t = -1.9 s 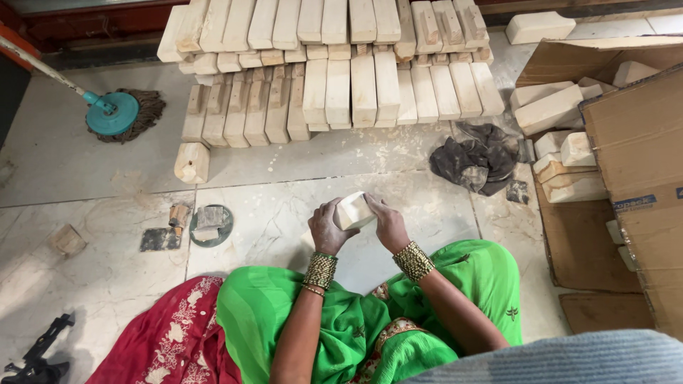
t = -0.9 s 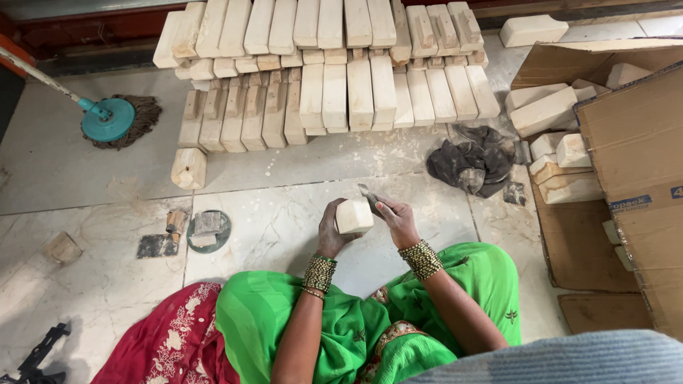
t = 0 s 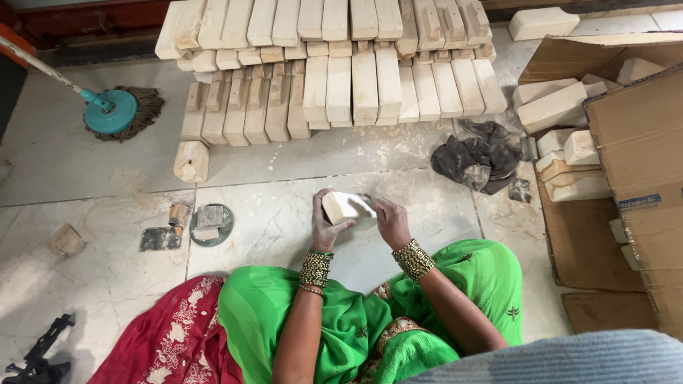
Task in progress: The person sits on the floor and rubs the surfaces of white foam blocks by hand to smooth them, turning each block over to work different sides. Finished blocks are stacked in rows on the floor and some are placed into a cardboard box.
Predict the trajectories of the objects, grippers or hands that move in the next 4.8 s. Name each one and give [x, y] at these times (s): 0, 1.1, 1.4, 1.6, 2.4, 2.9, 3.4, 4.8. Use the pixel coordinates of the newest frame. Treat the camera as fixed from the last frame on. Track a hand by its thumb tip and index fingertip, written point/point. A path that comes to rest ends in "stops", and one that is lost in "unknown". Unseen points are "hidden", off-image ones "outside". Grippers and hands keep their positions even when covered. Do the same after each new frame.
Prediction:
worn, white-dusted sandpaper piece: [366, 201] [350, 217] [375, 202] [379, 205] [374, 208] [380, 202] [379, 198] [374, 199]
left hand: [359, 224]/[333, 191] [343, 213]/[326, 196] [347, 230]/[331, 202] stops
right hand: [378, 206]/[370, 193] [362, 232]/[345, 201] [380, 213]/[373, 185] [388, 223]/[384, 198] [384, 216]/[371, 189] [393, 215]/[378, 191] [392, 212]/[382, 189] [379, 211]/[370, 184]

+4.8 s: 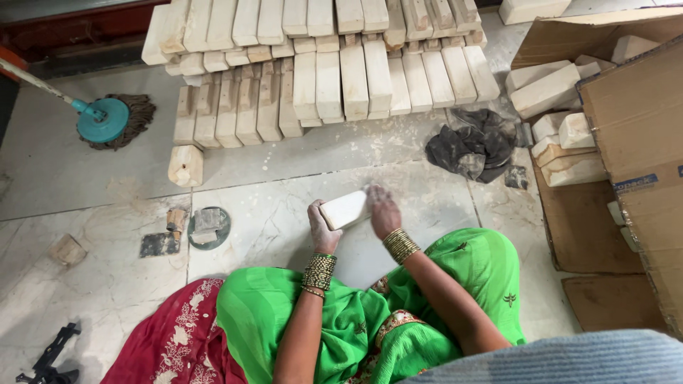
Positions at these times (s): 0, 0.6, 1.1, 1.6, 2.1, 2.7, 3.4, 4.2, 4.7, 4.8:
worn, white-dusted sandpaper piece: [371, 193] [363, 197] [367, 196] [378, 194] [369, 204] [375, 199] [399, 192] [359, 200] [381, 201] [382, 198]
left hand: [348, 224]/[323, 197] [349, 220]/[326, 197] [353, 220]/[327, 195] [350, 220]/[324, 199] [357, 227]/[328, 202] [353, 224]/[325, 201] [342, 219]/[342, 198] [343, 215]/[311, 205] [351, 220]/[316, 206] [351, 220]/[318, 208]
right hand: [377, 205]/[366, 179] [372, 209]/[357, 181] [377, 209]/[361, 181] [384, 206]/[376, 180] [382, 222]/[367, 191] [384, 214]/[368, 185] [398, 190]/[392, 180] [375, 213]/[362, 187] [386, 216]/[380, 186] [384, 213]/[378, 184]

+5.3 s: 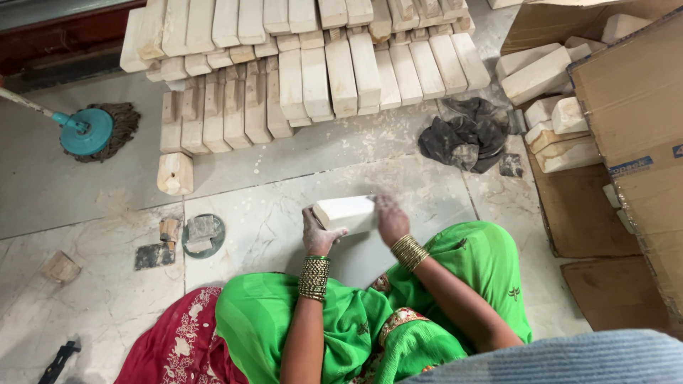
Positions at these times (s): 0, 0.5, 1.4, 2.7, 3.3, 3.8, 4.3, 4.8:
white rectangular block: [346, 213] [343, 215] [339, 212] [334, 192] [340, 202] [332, 201] [332, 195] [339, 196]
worn, white-dusted sandpaper piece: [379, 201] [368, 203] [380, 204] [356, 218] [356, 203] [344, 210] [346, 209] [349, 205]
left hand: [347, 228]/[317, 209] [346, 232]/[318, 205] [332, 225]/[298, 194] [336, 200]/[317, 194] [327, 213]/[345, 208] [311, 203]/[333, 202] [315, 202]/[335, 203] [319, 204]/[340, 206]
right hand: [387, 209]/[375, 187] [376, 215]/[368, 196] [381, 201]/[375, 205] [359, 216]/[346, 203] [362, 211]/[349, 198] [360, 222]/[338, 207] [363, 223]/[341, 206] [365, 219]/[345, 200]

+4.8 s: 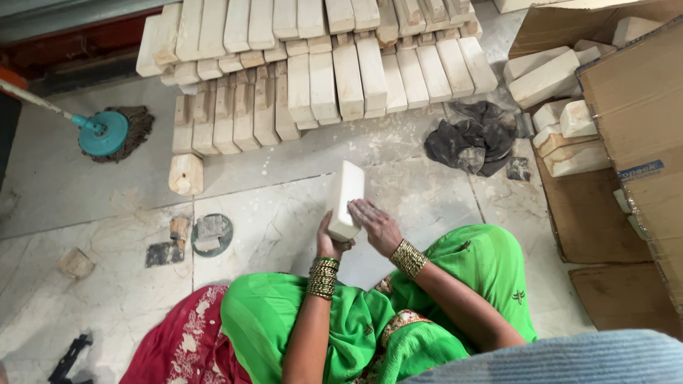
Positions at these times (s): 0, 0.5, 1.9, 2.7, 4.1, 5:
white rectangular block: [346, 198] [347, 197] [336, 192] [342, 205] [360, 202] [332, 199]
worn, white-dusted sandpaper piece: [355, 207] [358, 208] [378, 187] [361, 199] [354, 206] [377, 201]
left hand: [325, 206]/[346, 209] [326, 206]/[347, 207] [337, 214]/[314, 196] [354, 223]/[320, 196] [357, 210]/[343, 199] [336, 203]/[306, 201]
right hand: [371, 222]/[351, 202] [369, 224]/[354, 199] [391, 200]/[378, 181] [372, 212]/[359, 194] [364, 220]/[351, 201] [385, 205]/[375, 194]

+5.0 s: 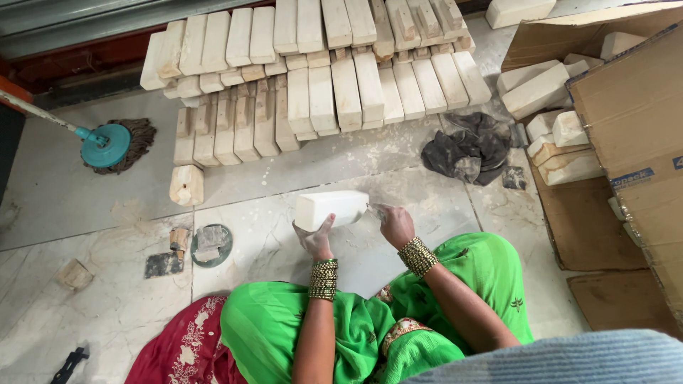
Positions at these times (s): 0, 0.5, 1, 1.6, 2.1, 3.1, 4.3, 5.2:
white rectangular block: [331, 209] [342, 210] [352, 214] [350, 219] [354, 208] [403, 94] [402, 85] [392, 87]
worn, white-dusted sandpaper piece: [376, 211] [376, 208] [392, 194] [326, 214] [346, 225] [353, 219] [365, 227] [363, 230]
left hand: [335, 213]/[305, 212] [343, 230]/[316, 208] [363, 226]/[340, 208] [331, 211]/[324, 215] [349, 219]/[347, 219] [354, 214]/[354, 214] [366, 225]/[366, 224] [365, 228]/[367, 226]
right hand: [384, 214]/[373, 203] [387, 213]/[376, 199] [397, 198]/[391, 180] [356, 214]/[359, 197] [351, 222]/[362, 193] [392, 117]/[414, 87] [413, 114]/[409, 85] [398, 122]/[403, 86]

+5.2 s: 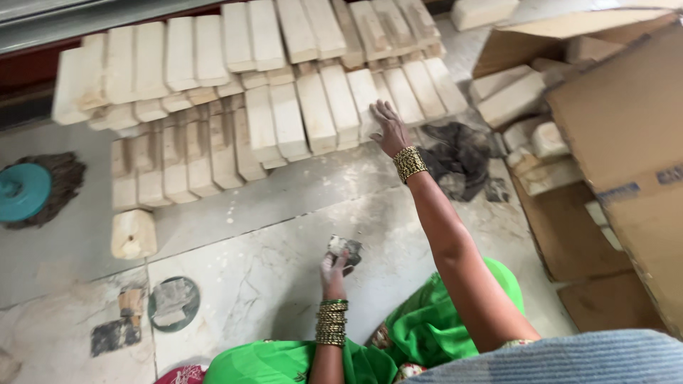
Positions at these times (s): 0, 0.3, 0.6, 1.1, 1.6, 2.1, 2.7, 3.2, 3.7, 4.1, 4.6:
worn, white-dusted sandpaper piece: [344, 251] [340, 250] [329, 246] [198, 280] [180, 292] [193, 286] [196, 289] [190, 309] [211, 276] [209, 256] [207, 264]
dark dusty rag: [457, 160] [444, 161] [442, 161] [340, 218] [286, 301] [417, 190] [306, 296] [303, 201] [419, 185] [396, 262] [427, 239]
small dark sandpaper square: [496, 190] [496, 190] [447, 207] [368, 236] [293, 263] [370, 233] [471, 194] stops
left hand: [345, 249]/[347, 246] [341, 248]/[340, 248] [330, 243]/[329, 240] [206, 282]/[196, 278] [181, 296]/[172, 293] [196, 290]/[190, 288] [203, 294]/[197, 292] [193, 313]/[187, 306] [213, 280]/[207, 278] [214, 259]/[209, 258] [211, 266]/[207, 262]
right hand: [370, 134]/[372, 95] [422, 167]/[453, 138] [445, 154]/[459, 148] [363, 204]/[364, 203] [274, 338]/[250, 329] [410, 188]/[396, 177] [301, 327]/[284, 322] [284, 208]/[283, 187] [412, 176]/[399, 158] [445, 268]/[423, 251] [417, 253]/[405, 236]

